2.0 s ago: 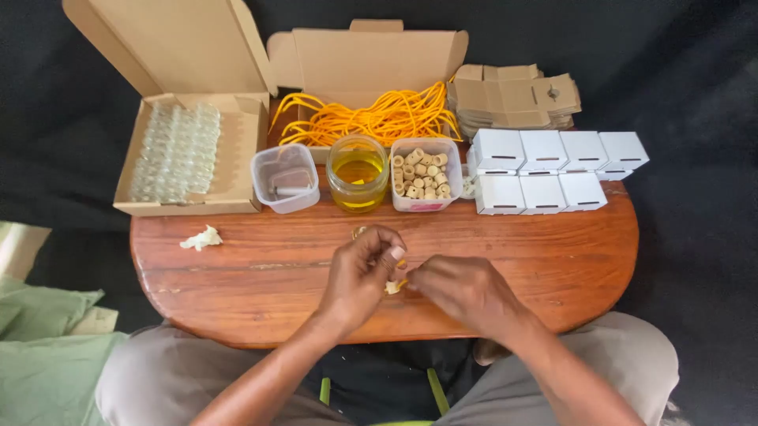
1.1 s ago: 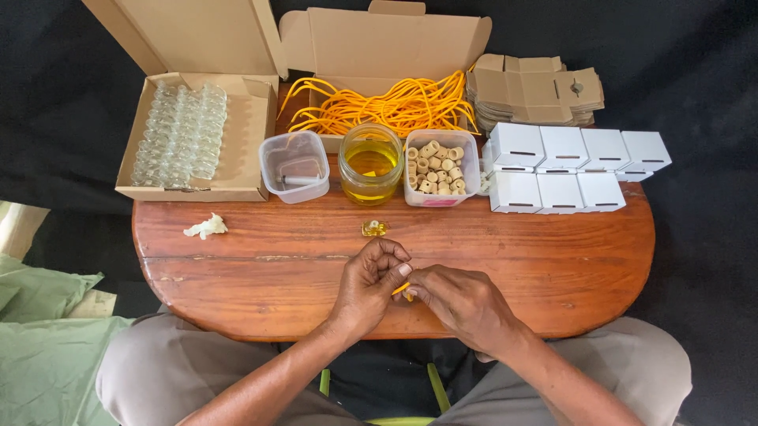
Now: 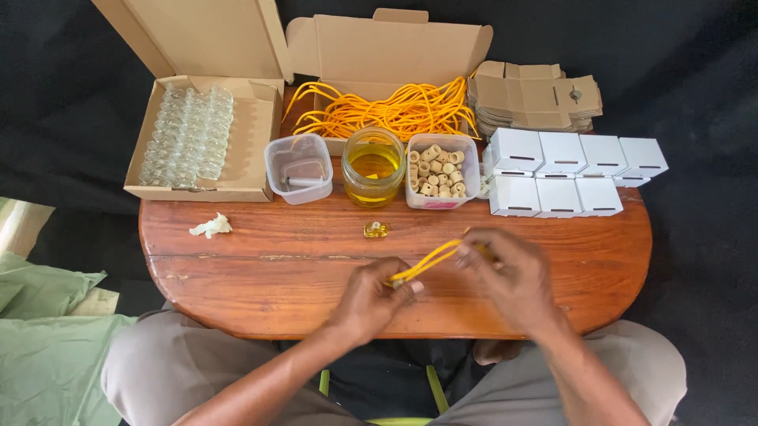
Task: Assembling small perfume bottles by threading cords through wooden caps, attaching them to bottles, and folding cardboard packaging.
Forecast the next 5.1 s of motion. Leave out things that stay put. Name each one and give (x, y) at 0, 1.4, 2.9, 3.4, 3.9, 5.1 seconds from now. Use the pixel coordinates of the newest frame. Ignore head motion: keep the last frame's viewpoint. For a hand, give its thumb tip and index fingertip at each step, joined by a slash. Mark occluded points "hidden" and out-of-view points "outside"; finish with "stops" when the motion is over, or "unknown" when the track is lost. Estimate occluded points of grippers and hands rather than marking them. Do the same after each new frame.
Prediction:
orange cord: (428, 260) (385, 260) (380, 262) (378, 263) (354, 263) (356, 261)
wooden bottle cap: (392, 282) (322, 255) (321, 263) (320, 262) (319, 265) (327, 266)
left hand: (424, 292)/(419, 286) (335, 260)/(333, 265) (334, 267)/(329, 266) (335, 266)/(329, 262) (412, 291)/(418, 270) (408, 267)/(413, 274)
right hand: (463, 252)/(460, 247) (445, 257)/(451, 268) (438, 260)/(438, 261) (443, 257)/(439, 261) (425, 281)/(421, 289) (422, 263)/(418, 257)

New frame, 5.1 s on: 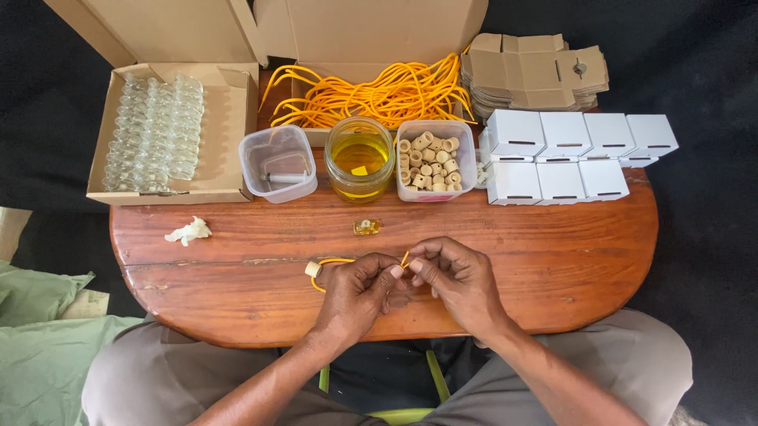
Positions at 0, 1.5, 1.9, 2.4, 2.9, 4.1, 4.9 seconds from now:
orange cord: (343, 262) (452, 280) (478, 275) (489, 271) (505, 261) (432, 278) (486, 264)
wooden bottle cap: (313, 269) (420, 290) (440, 276) (448, 272) (479, 252) (468, 253) (468, 253)
left hand: (399, 267)/(405, 274) (422, 225)/(437, 210) (414, 174)/(421, 175) (423, 165)/(427, 169) (454, 200)/(454, 196) (399, 291)/(397, 273) (397, 288)/(401, 276)
right hand: (414, 261)/(410, 255) (453, 249)/(459, 269) (480, 227)/(470, 236) (480, 225)/(468, 221) (507, 213)/(497, 217) (416, 278)/(408, 275) (417, 278)/(409, 285)

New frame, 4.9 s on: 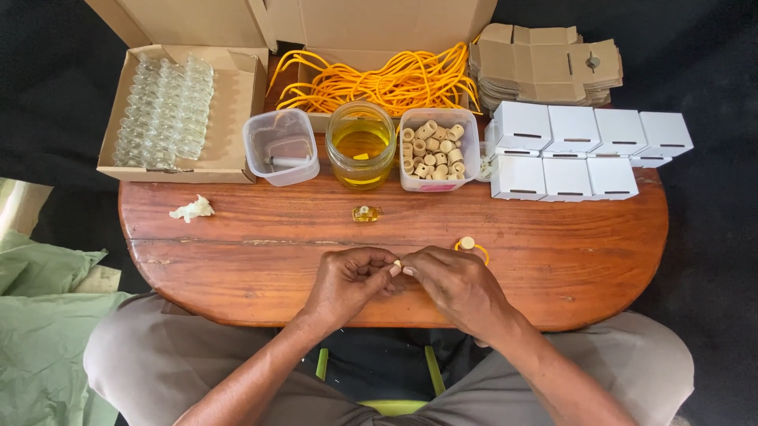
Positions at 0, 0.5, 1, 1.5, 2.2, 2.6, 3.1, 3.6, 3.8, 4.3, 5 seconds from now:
orange cord: (482, 254) (475, 258) (392, 251) (359, 254) (375, 269) (372, 308) (371, 319) (377, 320) (378, 319) (391, 313) (451, 277)
wooden bottle cap: (467, 243) (467, 243) (452, 249) (437, 255) (441, 247) (418, 256) (415, 258) (414, 244) (406, 242) (427, 230) (429, 192)
small wooden bead: (397, 266) (392, 272) hidden hidden (427, 254) (405, 255) (402, 262) (408, 258) (412, 254) (420, 246) (429, 224)
left hand: (394, 275)/(398, 263) (393, 267)/(394, 270) (357, 245)/(367, 249) (262, 201)/(272, 215) (335, 243)/(339, 239) (390, 270)/(398, 247) (400, 261)/(411, 263) (404, 263)/(414, 272) (401, 260)/(409, 270) (408, 270)/(417, 275) (371, 220)/(364, 204)
right hand: (412, 265)/(404, 272) (400, 275)/(397, 278) (422, 259)/(421, 252) (416, 268)/(419, 262) (423, 260)/(417, 248) (408, 264)/(403, 255) (401, 268)/(402, 257) (413, 240)/(410, 230) (393, 256)/(393, 226) (423, 237)/(430, 212) (430, 198)/(418, 182)

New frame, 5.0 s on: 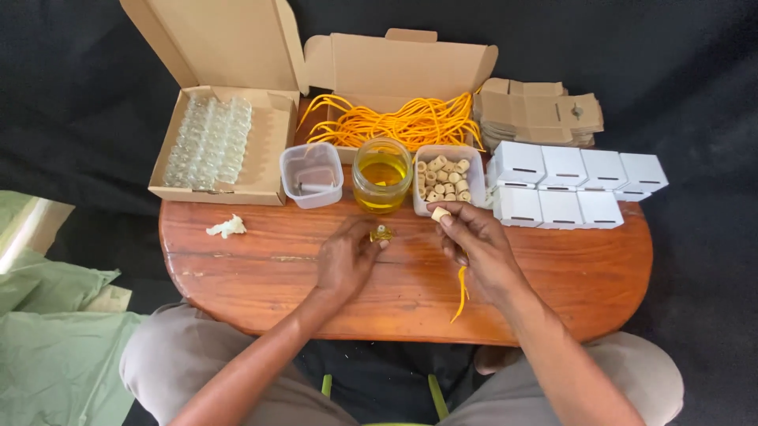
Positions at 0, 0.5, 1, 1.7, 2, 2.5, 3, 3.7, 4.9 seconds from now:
orange cord: (462, 290) (465, 284) (453, 291) (455, 294) (453, 292) (456, 294) (430, 248) (441, 255) (439, 253)
wooden bottle cap: (441, 215) (435, 226) (418, 241) (419, 249) (418, 253) (421, 253) (420, 250) (427, 255) (426, 255)
small wooden bead: (441, 243) (449, 225) hidden hidden hidden hidden hidden hidden hidden
small glass bottle of yellow perfume: (380, 234) (407, 246) (412, 255) (414, 259) stops
left hand: (387, 240)/(380, 226) (412, 254)/(412, 238) (415, 260)/(417, 247) (416, 261)/(419, 247) (416, 265)/(422, 256) (417, 265)/(422, 259) (416, 267)/(420, 260) (423, 276)/(426, 270) (418, 269)/(422, 259)
right hand: (443, 219)/(432, 206) (436, 233)/(431, 215) (425, 242)/(409, 231) (422, 253)/(418, 249) (421, 252)/(417, 251) (424, 254)/(422, 254) (418, 251)/(417, 250) (423, 258)/(437, 259) (426, 260)/(432, 255)

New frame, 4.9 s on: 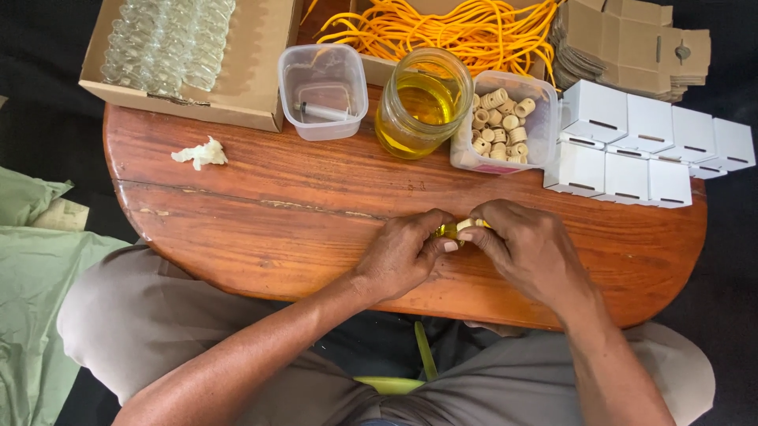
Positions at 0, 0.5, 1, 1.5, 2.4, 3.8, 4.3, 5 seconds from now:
orange cord: (482, 224) (466, 223) (499, 221) (552, 177) (574, 215) stops
wooden bottle cap: (467, 226) (464, 226) (496, 225) (547, 180) (541, 176) stops
small glass bottle of yellow perfume: (448, 232) (447, 233) (476, 234) (535, 183) (578, 191) (575, 197) (551, 189) (527, 180)
left hand: (451, 240)/(456, 227) (447, 240)/(452, 223) (461, 250)/(462, 216) (431, 238)/(454, 237) (229, 165)/(230, 149) (475, 221)/(487, 214) (202, 144)/(207, 140) (483, 176)/(497, 167)
right hand: (468, 232)/(473, 225) (461, 230)/(462, 228) (499, 236)/(497, 230) (544, 184)/(548, 176) (640, 177)/(667, 153) (636, 213)/(636, 201) (607, 210)/(605, 196) (666, 129)/(663, 100)

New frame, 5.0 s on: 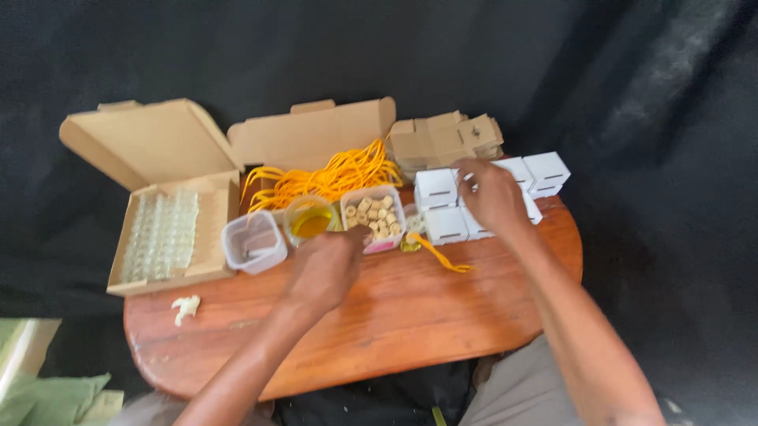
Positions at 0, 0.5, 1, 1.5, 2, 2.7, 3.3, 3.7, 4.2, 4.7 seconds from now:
flat brown cardboard box blank: (444, 138) (449, 140) (446, 142) (444, 141) (467, 118) (405, 321) (356, 324) stops
left hand: (353, 253)/(365, 244) (412, 145)/(409, 133) (420, 144)/(412, 129) (420, 145)/(411, 129) (458, 106)/(453, 71) (369, 290)/(368, 268) (324, 302)/(320, 301) (324, 304)/(312, 299) (321, 304)/(306, 302) (361, 327)/(358, 292)
right hand: (464, 183)/(454, 168) (476, 135)/(494, 115) (473, 141)/(489, 120) (473, 139)/(477, 130) (519, 86)/(523, 83) (387, 281)/(374, 257) (336, 358)/(334, 302) (346, 366)/(334, 304) (372, 366)/(358, 310) (355, 353)/(358, 300)

